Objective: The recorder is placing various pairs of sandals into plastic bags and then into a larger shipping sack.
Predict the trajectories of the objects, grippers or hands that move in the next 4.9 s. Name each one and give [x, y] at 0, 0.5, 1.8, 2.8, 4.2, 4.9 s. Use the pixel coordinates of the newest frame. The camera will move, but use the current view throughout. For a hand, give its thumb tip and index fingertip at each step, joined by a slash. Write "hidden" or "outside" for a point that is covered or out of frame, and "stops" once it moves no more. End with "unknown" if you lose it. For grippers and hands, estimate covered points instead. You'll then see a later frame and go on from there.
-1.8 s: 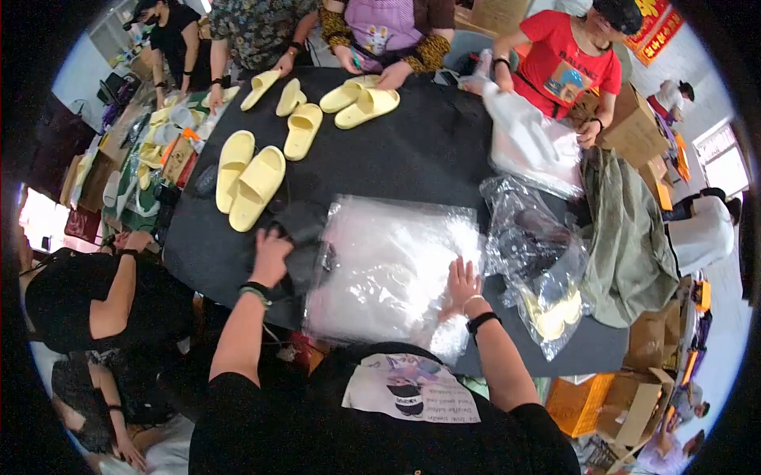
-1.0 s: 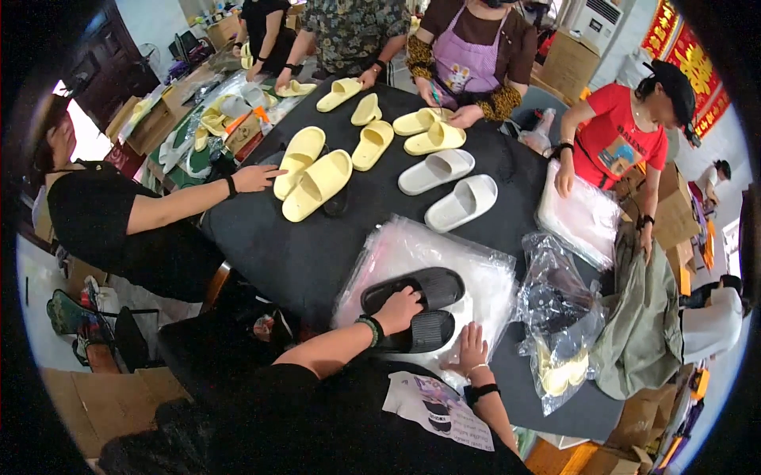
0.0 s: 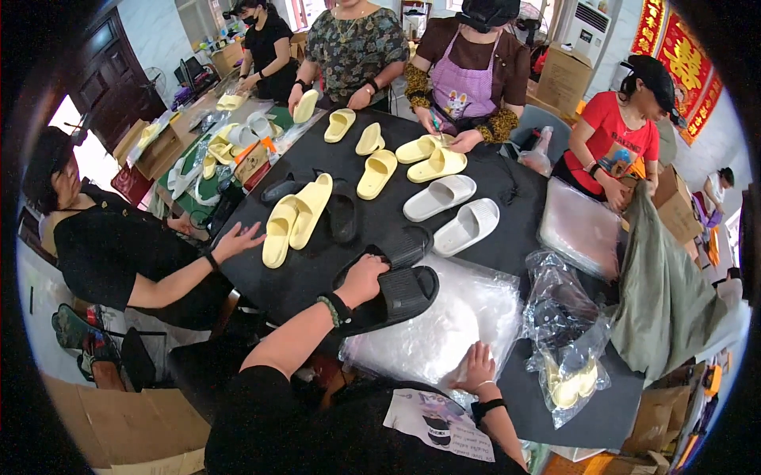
pair of black slide sandals: [388, 279] [386, 269] [321, 215] stops
pair of black slide sandals: [560, 317] [560, 317] [550, 296] [468, 309] stops
clear plastic bag: [560, 312] [560, 312] [552, 298] [468, 310] stops
green woven sack: hidden hidden hidden outside [521, 471] outside
left hand: [378, 277]/[388, 268] [374, 266]/[382, 261] [404, 357]/[419, 332] [399, 341]/[413, 319] [544, 461]/[543, 460] [550, 467]/[541, 460]

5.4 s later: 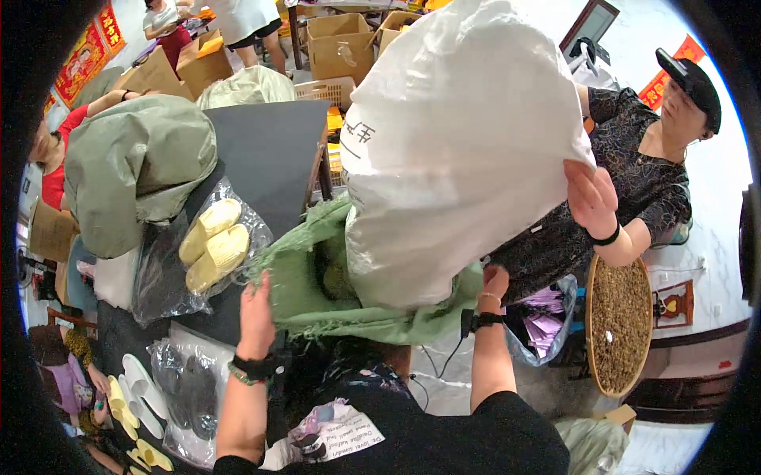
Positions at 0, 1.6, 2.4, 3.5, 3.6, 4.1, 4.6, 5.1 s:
green woven sack: [345, 283] [314, 312] [295, 303] [288, 307] [290, 305] [302, 292] [321, 291] [339, 293]
left hand: [263, 276]/[259, 273] [281, 266]/[285, 264] [254, 292]/[261, 285] [251, 309]/[252, 306] [252, 309]/[253, 306] [278, 318]/[285, 308] [273, 318]/[274, 313] [258, 315]/[264, 308]

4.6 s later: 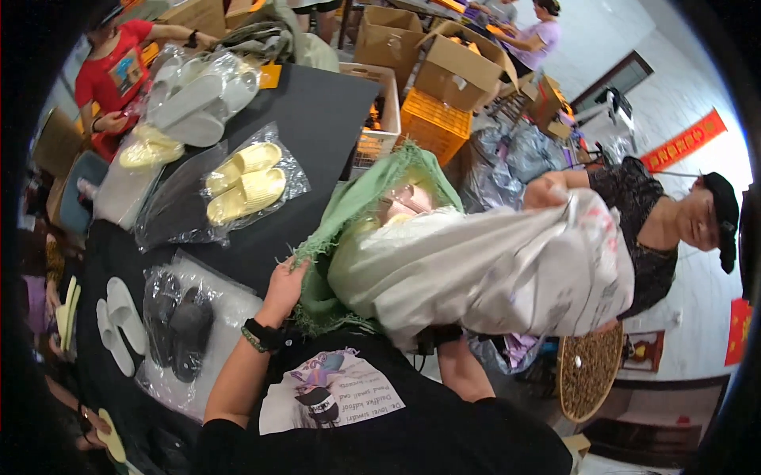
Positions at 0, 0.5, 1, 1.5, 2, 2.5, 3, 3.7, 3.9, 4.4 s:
green woven sack: [375, 237] [390, 243] [387, 274] [388, 263] [388, 244] [403, 232] [417, 225] [396, 218] [374, 217] [246, 361]
left hand: [307, 259]/[303, 257] [292, 253]/[295, 250] [283, 250]/[280, 246] [291, 250]/[287, 247] [285, 244]/[280, 245] [289, 233]/[294, 229] [331, 206]/[334, 207] [355, 229]/[348, 226] [327, 246]/[314, 237] [222, 337]/[218, 326]

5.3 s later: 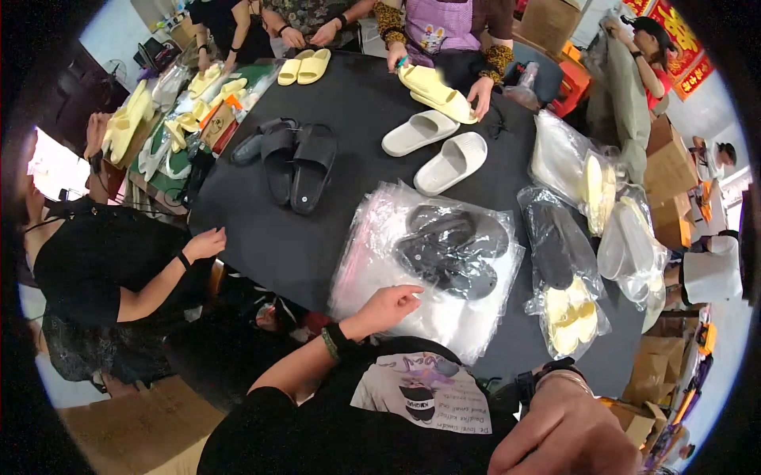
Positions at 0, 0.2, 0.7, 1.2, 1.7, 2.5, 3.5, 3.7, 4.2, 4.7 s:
pair of black slide sandals: [451, 251] [451, 251] [451, 251] [451, 251] [451, 251] [451, 251] [451, 251] [458, 253] [447, 271] [423, 283]
clear plastic bag: [440, 251] [440, 251] [440, 251] [440, 251] [440, 251] [440, 251] [444, 249] [444, 249] [435, 271] [419, 282]
left hand: [419, 302]/[422, 290] [432, 305]/[436, 293] [432, 307]/[436, 293] [426, 309]/[431, 295] [428, 310]/[432, 296] [422, 299]/[425, 285] [387, 233]/[389, 238] [388, 224]/[396, 228] [371, 203]/[381, 201] [340, 210]/[348, 231]

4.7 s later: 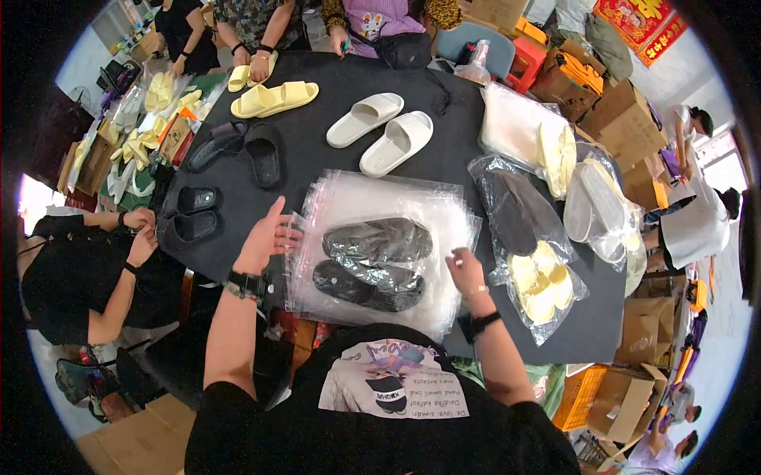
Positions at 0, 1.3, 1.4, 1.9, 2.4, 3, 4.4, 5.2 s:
pair of black slide sandals: [373, 264] [387, 252] [387, 252] [387, 252] [387, 250] [229, 205] [344, 247] [402, 260]
clear plastic bag: [371, 264] [376, 254] [376, 254] [380, 252] [380, 252] [380, 252] [338, 247] [383, 251]
left hand: [281, 200]/[296, 221] [304, 271]/[308, 271] [299, 253]/[304, 255] [344, 255]/[370, 237] [381, 253]/[388, 248] [219, 215]/[217, 209] [341, 251]/[337, 247] [405, 266]/[402, 262]
right hand: [446, 259]/[455, 252] [436, 303]/[447, 242] [438, 302]/[449, 241] [435, 304]/[450, 243] [434, 304]/[447, 244] [430, 302]/[444, 244] [398, 269]/[408, 249] [442, 301]/[455, 283]

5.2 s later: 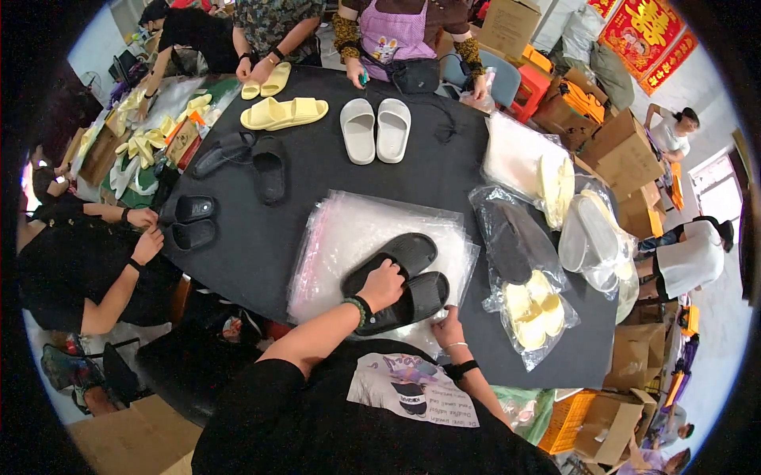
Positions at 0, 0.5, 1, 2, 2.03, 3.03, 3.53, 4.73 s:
pair of black slide sandals: [397, 283] [302, 231] [223, 201] [256, 191] stops
black sandals in clear bag: [511, 235] [511, 235] [511, 235] [539, 237] [534, 235] [383, 274] stops
left hand: [399, 289]/[396, 284] [293, 229]/[289, 228] [295, 208]/[288, 188] [367, 307]/[374, 288] [366, 307]/[373, 288] [337, 259]/[329, 256] [343, 276]/[323, 242] [351, 268]/[336, 249]
right hand: [434, 323]/[447, 307] [430, 321]/[443, 306] [428, 322]/[442, 310] [546, 251]/[553, 242] [554, 247]/[561, 238] [463, 265]/[460, 276] [463, 241]/[460, 248] [467, 284]/[466, 284]

